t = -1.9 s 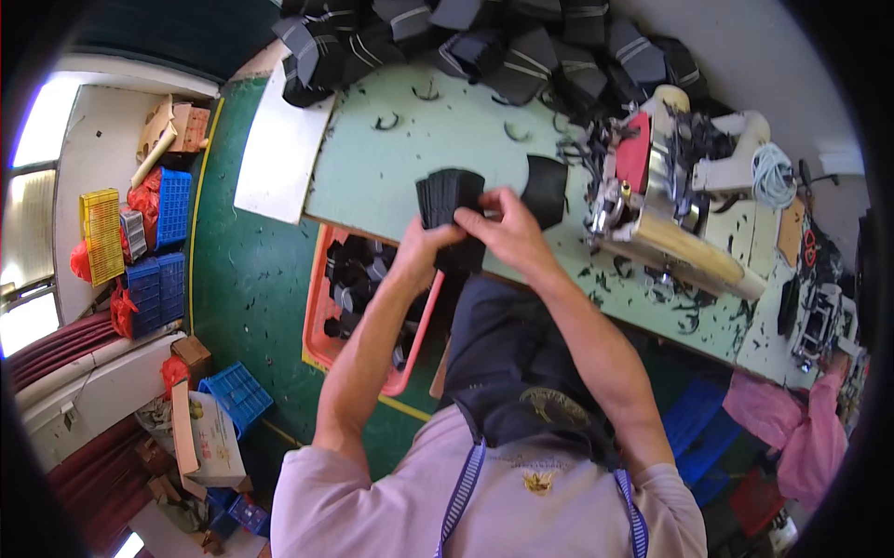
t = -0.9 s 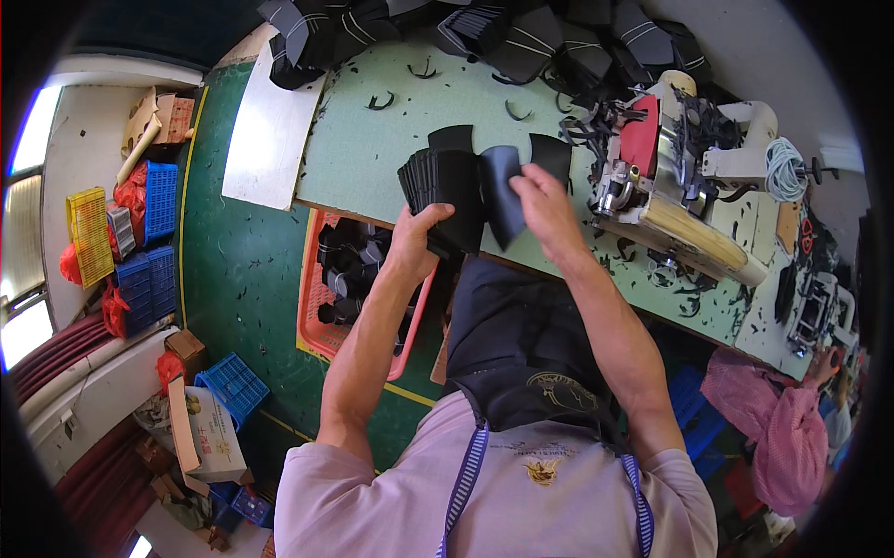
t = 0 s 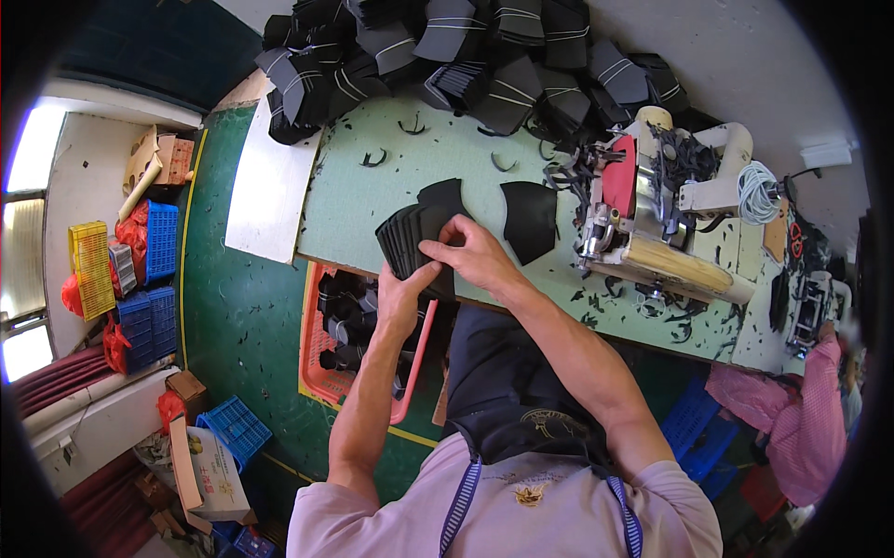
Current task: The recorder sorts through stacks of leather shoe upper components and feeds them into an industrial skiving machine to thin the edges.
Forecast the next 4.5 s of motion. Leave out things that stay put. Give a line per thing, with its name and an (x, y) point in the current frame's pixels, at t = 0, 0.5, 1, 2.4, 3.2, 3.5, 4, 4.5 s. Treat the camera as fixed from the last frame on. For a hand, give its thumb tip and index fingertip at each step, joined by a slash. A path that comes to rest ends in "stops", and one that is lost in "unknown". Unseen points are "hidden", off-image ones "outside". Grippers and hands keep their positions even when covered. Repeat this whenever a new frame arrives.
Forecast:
stack of black leather pieces: (413, 240) (429, 233) (392, 245) (433, 241) (426, 240) (442, 241) (436, 236) (416, 234)
left hand: (433, 264)/(425, 248) (430, 250)/(430, 231) (410, 259)/(397, 246) (451, 268)/(444, 249) (446, 261)/(434, 246) (448, 254)/(451, 244) (439, 243)/(440, 227) (426, 250)/(419, 239)
right hand: (424, 246)/(440, 243) (535, 206)/(560, 188) (441, 227)/(473, 212) (457, 241)/(465, 246) (439, 241)/(461, 220) (480, 229)/(476, 231) (468, 239)/(477, 237) (452, 228)/(478, 213)

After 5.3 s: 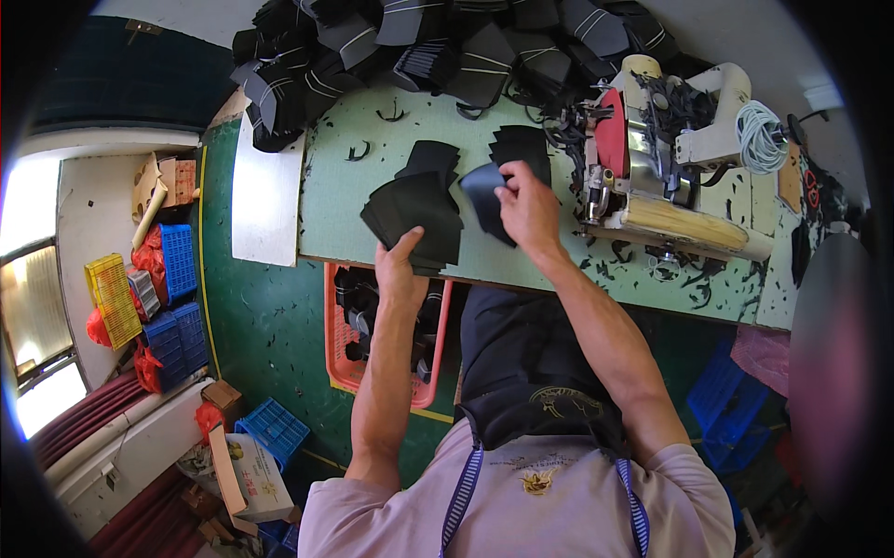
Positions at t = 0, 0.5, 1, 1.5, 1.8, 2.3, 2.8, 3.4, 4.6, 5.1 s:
stack of black leather pieces: (413, 218) (376, 229) (433, 216) (417, 222) (378, 234) (437, 205) (390, 225) (446, 186) (438, 201) (510, 222)
left hand: (421, 228)/(413, 211) (399, 235)/(395, 224) (426, 221)/(438, 216) (410, 219)/(414, 209) (373, 233)/(378, 223) (437, 204)/(438, 192) (381, 226)/(394, 217) (432, 184)/(416, 181) (431, 215)/(425, 177) (478, 176)/(490, 115)
right hand: (496, 189)/(504, 168) (438, 204)/(459, 181) (480, 193)/(486, 194) (451, 219)/(462, 206) (433, 198)/(454, 173) (510, 178)/(533, 146) (430, 208)/(454, 183) (529, 162)/(551, 138) (443, 214)/(433, 166) (538, 243)/(508, 212)

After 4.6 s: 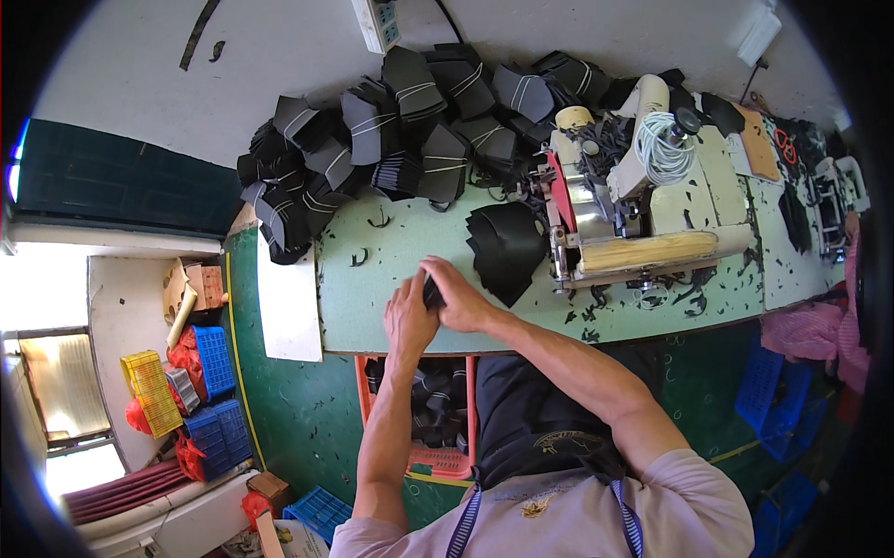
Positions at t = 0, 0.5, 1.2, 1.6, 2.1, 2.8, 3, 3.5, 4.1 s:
stack of black leather pieces: (432, 292) (470, 302) (576, 286) (568, 285) (592, 269) (594, 272) (589, 272) (602, 269) (607, 270)
left hand: (428, 305)/(416, 273) (425, 277)/(440, 218) (582, 250)/(576, 229) (573, 238)/(557, 231) (583, 231)/(569, 225) stops
right hand: (438, 302)/(421, 263) (497, 314)/(473, 293) (595, 295)/(585, 279) (607, 281)/(593, 272) (621, 280)/(615, 262) (622, 286)/(621, 266) (622, 286)/(620, 265) (630, 287)/(631, 262) (633, 290)/(633, 263)

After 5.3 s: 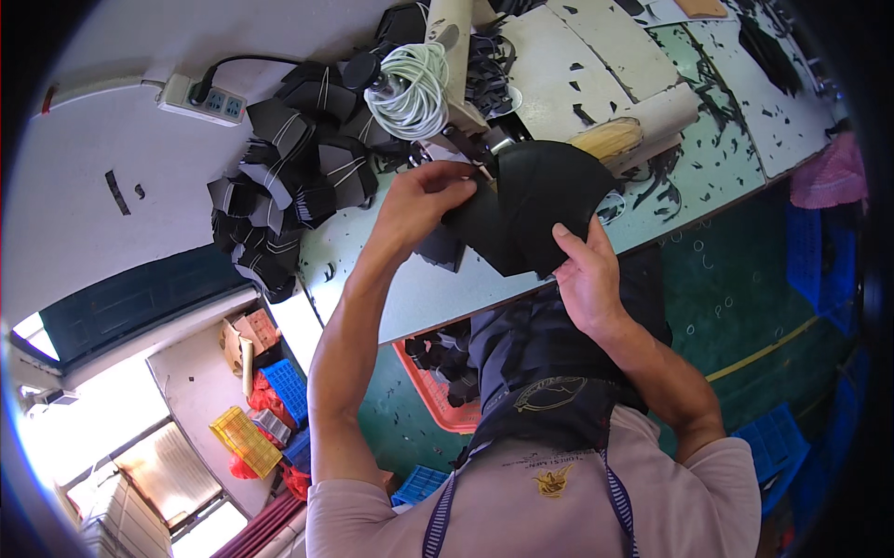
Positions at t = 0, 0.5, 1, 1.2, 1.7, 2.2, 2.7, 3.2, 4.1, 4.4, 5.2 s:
stack of black leather pieces: (531, 206) (551, 210) (524, 372) (519, 376) (523, 380) (524, 385) (501, 244) (505, 213) (508, 207) (514, 206) (521, 200)
clump of black leather trimmings: (489, 75) (489, 75) (489, 75) (496, 69) (687, 156) hidden hidden hidden hidden hidden hidden
left hand: (471, 184)/(469, 176) (498, 217)/(484, 186) (512, 379)/(530, 334) (508, 384)/(518, 341) (516, 383)/(524, 345) (508, 393)/(520, 355) (467, 221)/(472, 208) (470, 186)/(472, 188) stops
right hand: (559, 227)/(559, 190) (556, 239)/(554, 198) (511, 119)/(491, 67) (476, 105)/(443, 80) (683, 168)/(689, 152) (541, 372)/(533, 339) (532, 247)/(528, 228) (552, 200)/(542, 198) (560, 204)/(569, 181) (564, 204)/(575, 181) (575, 203)/(584, 180)

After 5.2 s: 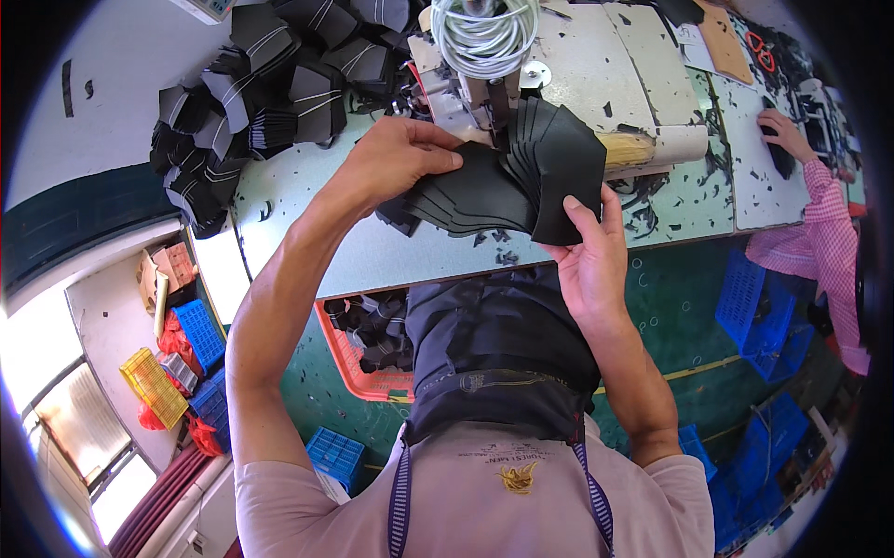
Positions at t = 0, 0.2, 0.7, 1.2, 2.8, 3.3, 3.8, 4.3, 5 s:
stack of black leather pieces: (514, 179) (519, 172) (536, 168) (537, 174) (463, 213) (458, 175) (443, 188) (456, 181) (444, 195)
left hand: (462, 154)/(457, 147) (468, 147)/(457, 139) (471, 144)/(466, 135) (466, 157)/(468, 142) (468, 202)/(475, 174) (477, 146)/(468, 141) (469, 147)/(457, 141) (477, 149)/(463, 142) (467, 164)/(465, 152)
right hand: (572, 198)/(582, 177) (578, 197)/(587, 178) (592, 199)/(599, 182) (596, 203)/(603, 187) (525, 192)/(517, 178) (561, 140)/(548, 98) (582, 155)/(567, 136) (580, 150)/(563, 128) (579, 136)/(560, 110)

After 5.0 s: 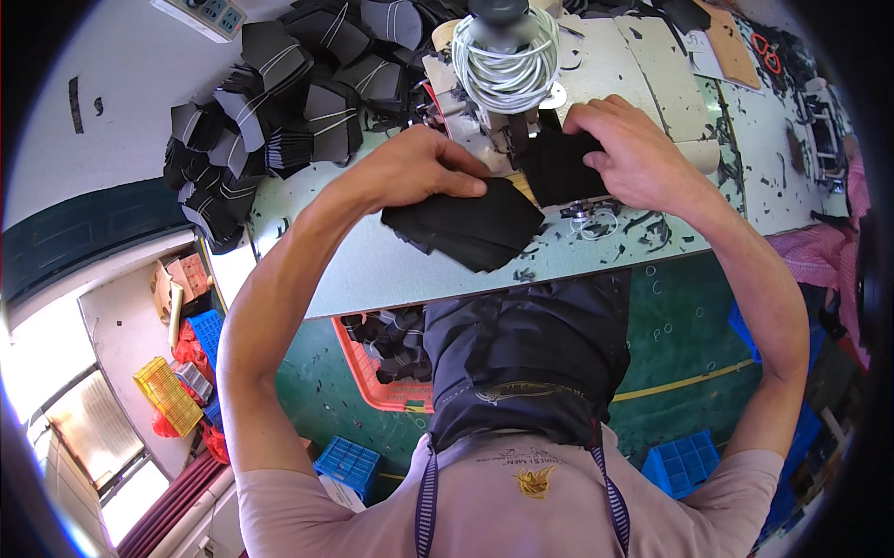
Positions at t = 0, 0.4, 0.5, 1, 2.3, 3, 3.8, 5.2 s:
stack of black leather pieces: (464, 223) (471, 208) (474, 209) (476, 208) (458, 208) (562, 183) (624, 101) (624, 101)
stack of black leather pieces: (411, 239) (411, 239) (411, 239) (411, 239) (411, 239) (411, 239) (406, 195) (401, 298)
left hand: (483, 187)/(481, 174) (495, 163)/(475, 161) (496, 170)/(477, 165) (493, 176)/(485, 165) (475, 176)/(468, 172) (505, 159)/(491, 158) (419, 186)/(375, 185) (397, 256)/(398, 157)
right hand: (592, 156)/(573, 130) (605, 176)/(582, 151) (592, 167)/(570, 141) (594, 164)/(566, 135) (626, 167)/(596, 134) (616, 175)/(571, 140) (602, 171)/(608, 123) (468, 288)/(437, 250)

